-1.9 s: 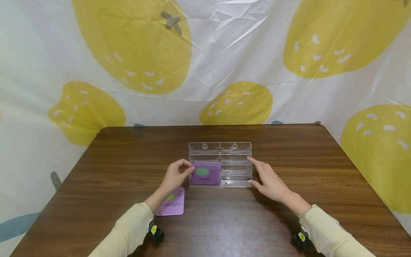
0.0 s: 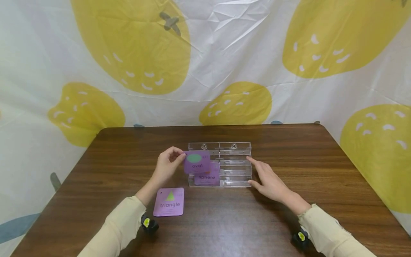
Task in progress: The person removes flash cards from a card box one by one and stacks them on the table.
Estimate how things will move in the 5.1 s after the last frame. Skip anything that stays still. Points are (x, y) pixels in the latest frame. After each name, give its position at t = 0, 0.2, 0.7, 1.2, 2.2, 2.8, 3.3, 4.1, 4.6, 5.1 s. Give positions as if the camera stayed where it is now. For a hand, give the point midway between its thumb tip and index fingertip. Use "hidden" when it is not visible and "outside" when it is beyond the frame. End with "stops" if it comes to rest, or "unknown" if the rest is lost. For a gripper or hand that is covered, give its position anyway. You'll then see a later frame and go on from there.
purple oval flash card: (197, 162) (195, 162) (189, 166) (183, 173) (176, 180) (172, 186) (168, 193) (168, 200) stops
left hand: (188, 154) (186, 154) (181, 158) (177, 161) (170, 168) (167, 172) (164, 178) (165, 184) (165, 186) (163, 187)

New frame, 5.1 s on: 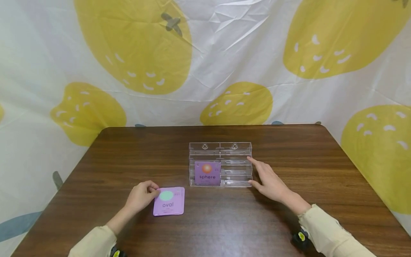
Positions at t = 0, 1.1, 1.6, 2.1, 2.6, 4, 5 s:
purple sphere flash card: (207, 173) (207, 173) (207, 173) (207, 173) (207, 173) (207, 174) (201, 166)
left hand: (164, 187) (177, 172) (187, 168) (193, 167) (198, 165) (201, 164) (196, 153)

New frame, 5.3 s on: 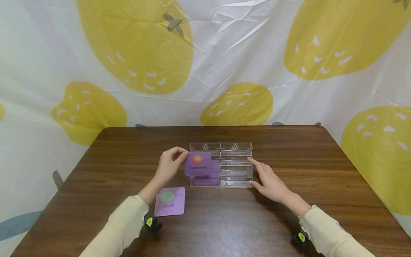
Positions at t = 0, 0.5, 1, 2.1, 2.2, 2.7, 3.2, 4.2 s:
purple sphere flash card: (198, 164) (191, 163) (185, 164) (170, 177) (170, 178) (169, 189) (168, 197) (169, 201)
left hand: (192, 152) (184, 151) (178, 153) (165, 164) (165, 165) (165, 172) (166, 179) (165, 184)

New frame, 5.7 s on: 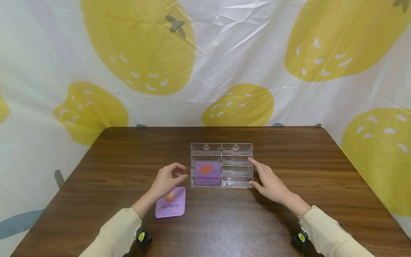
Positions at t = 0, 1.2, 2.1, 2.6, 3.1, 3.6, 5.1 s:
purple parallelogram flash card: (208, 173) (208, 173) (208, 177) (208, 173) (208, 171) (204, 168) (180, 175)
left hand: (190, 171) (200, 164) (203, 170) (202, 166) (202, 163) (198, 161) (175, 167)

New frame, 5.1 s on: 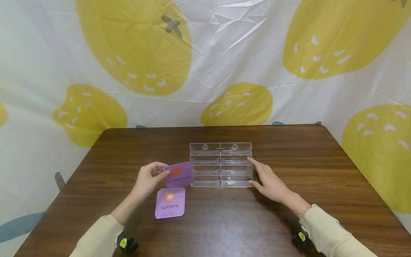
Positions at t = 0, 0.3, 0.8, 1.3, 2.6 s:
purple parallelogram flash card: (179, 175) (175, 178) (170, 186) (169, 194) hidden
left hand: (174, 168) (170, 171) (166, 177) (165, 183) unknown

